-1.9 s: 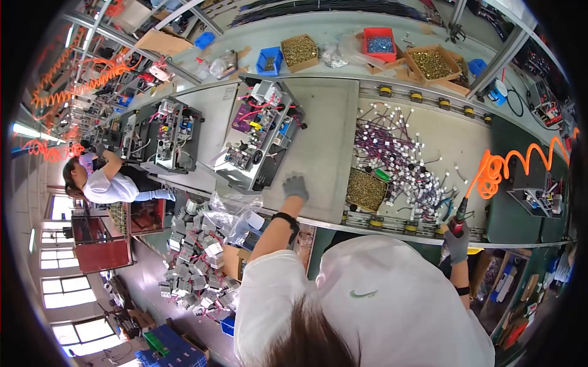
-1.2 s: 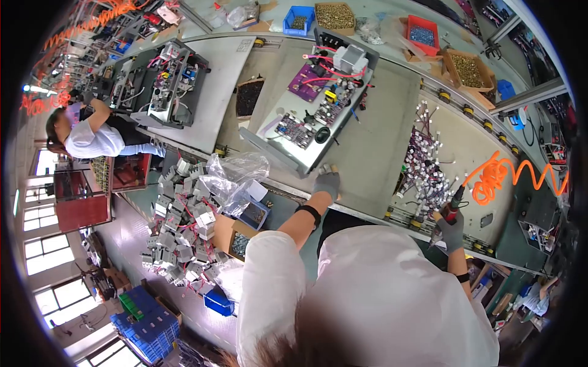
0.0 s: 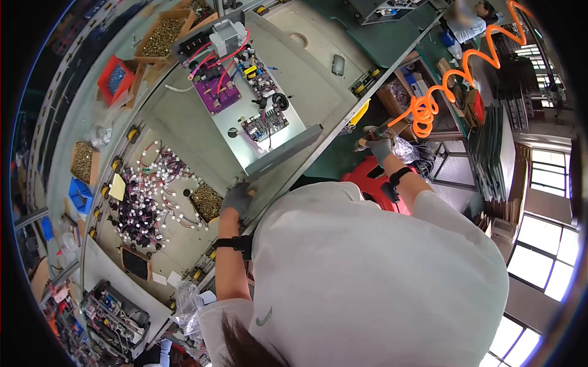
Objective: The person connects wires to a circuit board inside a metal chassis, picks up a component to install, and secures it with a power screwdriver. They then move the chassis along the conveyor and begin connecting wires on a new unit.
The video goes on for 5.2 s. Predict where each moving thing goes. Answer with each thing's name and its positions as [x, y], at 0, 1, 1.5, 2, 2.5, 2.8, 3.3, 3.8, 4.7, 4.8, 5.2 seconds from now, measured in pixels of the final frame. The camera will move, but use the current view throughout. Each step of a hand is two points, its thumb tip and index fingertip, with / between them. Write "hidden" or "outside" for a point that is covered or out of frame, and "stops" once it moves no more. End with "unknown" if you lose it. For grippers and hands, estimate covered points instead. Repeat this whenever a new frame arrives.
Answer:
open metal chassis with circuit boards: [243, 99] [237, 98] [237, 100] [240, 102] [249, 119] [246, 126] [230, 143] [247, 121] [252, 119] [262, 115] [259, 118]
power screwdriver with orange coiled hose: [372, 137] [361, 132] [359, 132] stops
left hand: [251, 193]/[248, 180] [254, 189]/[249, 183] [234, 178]/[236, 168] [232, 174]/[237, 169] [161, 120]/[179, 126] [173, 135]/[177, 131] [235, 90]/[228, 85] [254, 101]/[227, 92] [219, 164]/[191, 145] [231, 159]/[200, 144] [210, 184]/[197, 183]
right hand: [361, 141]/[365, 130] [354, 133]/[358, 129] [284, 66]/[280, 71] [245, 48]/[249, 57] [310, 120]/[306, 121] [355, 161]/[351, 163] [399, 98]/[396, 99] [387, 70]/[390, 56] [386, 71]/[388, 56] [385, 71]/[387, 57] [394, 123]/[393, 116]

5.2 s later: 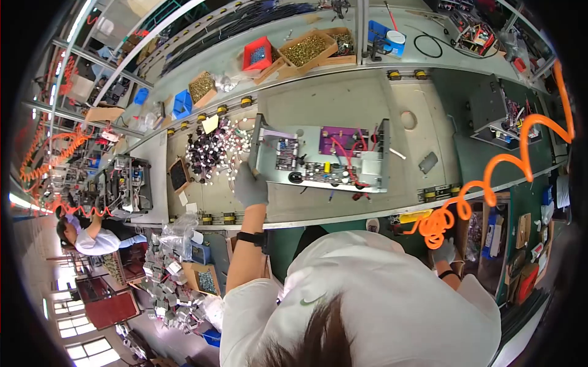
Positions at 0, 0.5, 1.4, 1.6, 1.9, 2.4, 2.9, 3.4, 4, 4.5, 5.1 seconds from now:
open metal chassis with circuit boards: [320, 158] [333, 158] [317, 150] stops
left hand: [253, 171]/[246, 164] [262, 175]/[252, 153] [260, 121]/[258, 107] [257, 124]/[252, 115] [290, 127]/[281, 121] [290, 126]/[286, 124] [286, 121]/[282, 112] [286, 121]/[282, 112] [286, 122]/[285, 114] [284, 123]/[285, 112] [302, 132]/[299, 123]
right hand: [437, 246]/[442, 240] [409, 181]/[409, 183] [375, 164]/[369, 168] [360, 124]/[361, 123] [309, 116]/[312, 107] [297, 109]/[296, 105] [297, 109]/[293, 102] [299, 107]/[294, 102] [297, 105]/[303, 109] [294, 108]/[304, 111] [295, 113]/[302, 117]

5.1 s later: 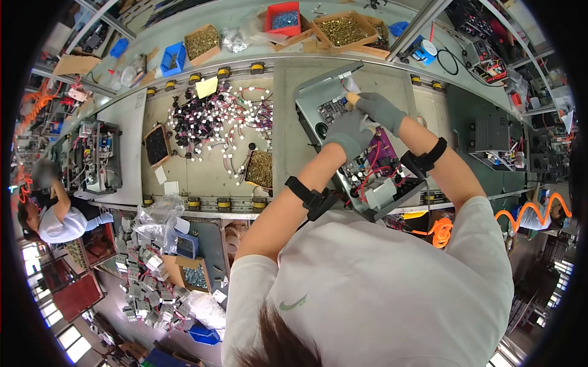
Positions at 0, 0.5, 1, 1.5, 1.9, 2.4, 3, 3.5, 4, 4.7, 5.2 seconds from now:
short wire with black knob and white plug: hidden hidden [196, 156] [214, 160] [264, 138] [344, 151] [335, 178] [348, 105] [353, 109] [357, 113] [358, 112]
left hand: [364, 127]/[354, 113] [255, 151]/[253, 144] [201, 159]/[193, 157] [219, 162]/[217, 164] [263, 166]/[264, 158] [321, 177]/[307, 160] [307, 183]/[301, 171] [282, 191]/[282, 179] [279, 190]/[281, 180] [272, 189]/[275, 180] [271, 189]/[273, 180]
right hand: [352, 101]/[352, 106] [365, 114]/[366, 96] [416, 161]/[414, 147] [419, 173]/[417, 164] [330, 161]/[325, 147] [332, 166]/[328, 159] [324, 178]/[314, 174] [337, 92]/[335, 91] [339, 94]/[336, 96] [339, 93]/[335, 92] [336, 95]/[335, 91]

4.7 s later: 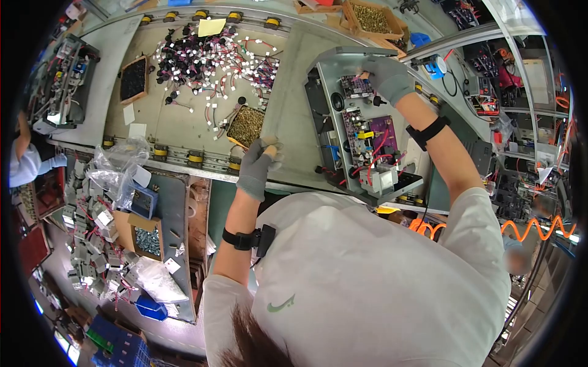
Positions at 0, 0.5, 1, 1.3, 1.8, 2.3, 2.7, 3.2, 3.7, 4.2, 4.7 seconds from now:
open metal chassis with circuit boards: [362, 127] [362, 127] [362, 127] [362, 127] [362, 127] [362, 127] [355, 122] [340, 130] [342, 132] stops
short wire with black knob and white plug: [375, 96] [375, 96] [379, 109] stops
long white flat cable: hidden hidden hidden hidden [388, 158] [420, 156] [384, 160] [355, 184] [359, 187] [355, 185] hidden
left hand: [271, 148]/[274, 139] [270, 148]/[273, 139] [266, 151]/[270, 143] [294, 145]/[298, 138] [326, 150]/[328, 145] [392, 181]/[395, 166] [387, 198]/[397, 184] [359, 206]/[367, 196] stops
right hand: [368, 71]/[363, 69] [363, 72]/[361, 68] [368, 89]/[363, 77] [409, 140]/[412, 144] [397, 152]/[389, 150] [431, 150]/[425, 141] [395, 160]/[392, 156] [359, 180]/[353, 178] [363, 184]/[355, 183] [359, 179]/[351, 180] [350, 182]/[344, 181]

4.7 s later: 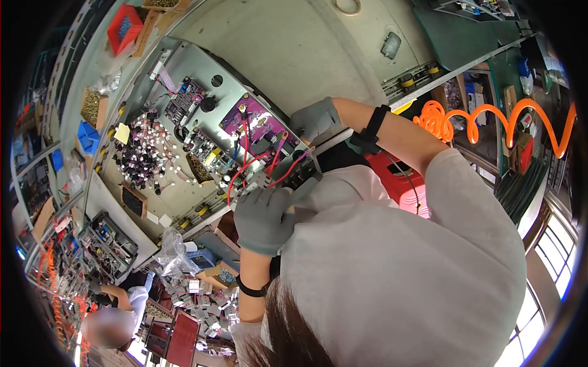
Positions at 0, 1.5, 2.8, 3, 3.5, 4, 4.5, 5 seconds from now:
long white flat cable: hidden hidden [260, 133] [246, 143] [256, 141] [259, 100] [281, 94] [282, 95]
left hand: [287, 206]/[284, 195] [283, 163]/[297, 155] [226, 157]/[220, 132] [221, 171]/[216, 148] [220, 192]/[210, 183] [182, 192]/[173, 182] [208, 203]/[205, 193] [243, 206]/[229, 181]
right hand: [301, 148]/[301, 145] [307, 151]/[292, 149] [279, 135]/[272, 127] [234, 172]/[238, 168] [225, 185]/[233, 170] [211, 133]/[221, 120] [216, 140]/[228, 128] [212, 145]/[223, 131]

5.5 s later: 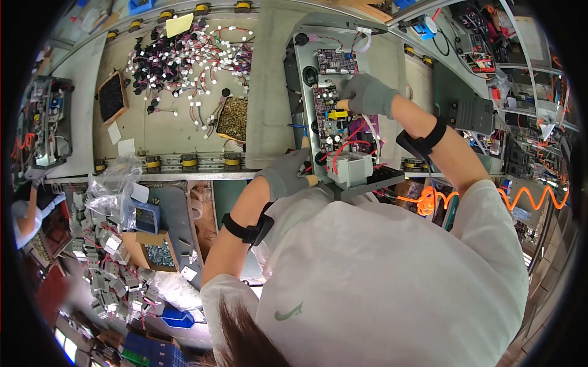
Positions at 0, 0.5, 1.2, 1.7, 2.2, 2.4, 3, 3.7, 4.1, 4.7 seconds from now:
open metal chassis with circuit boards: [340, 108] [341, 106] [403, 119] [398, 119] stops
gray-green conveyor pallet: [329, 94] [329, 94] [375, 100] [367, 97] stops
long white flat cable: [367, 121] [354, 113] [418, 132] stops
thin wire with white connectors: hidden hidden hidden [196, 110] [193, 116] [197, 117] [197, 112] [228, 71] [358, 156] [344, 138]
left hand: [314, 179]/[306, 151] [320, 163]/[311, 141] [300, 125]/[297, 110] [202, 121]/[192, 116] [190, 119]/[187, 118] [195, 121]/[192, 121] [197, 115]/[190, 115] [232, 78]/[230, 68] [354, 159]/[352, 154] [341, 146]/[335, 148]
right hand: [340, 106]/[349, 105] [381, 127]/[378, 113] [433, 172]/[431, 170] [431, 171]/[430, 170] [422, 172]/[423, 172] stops

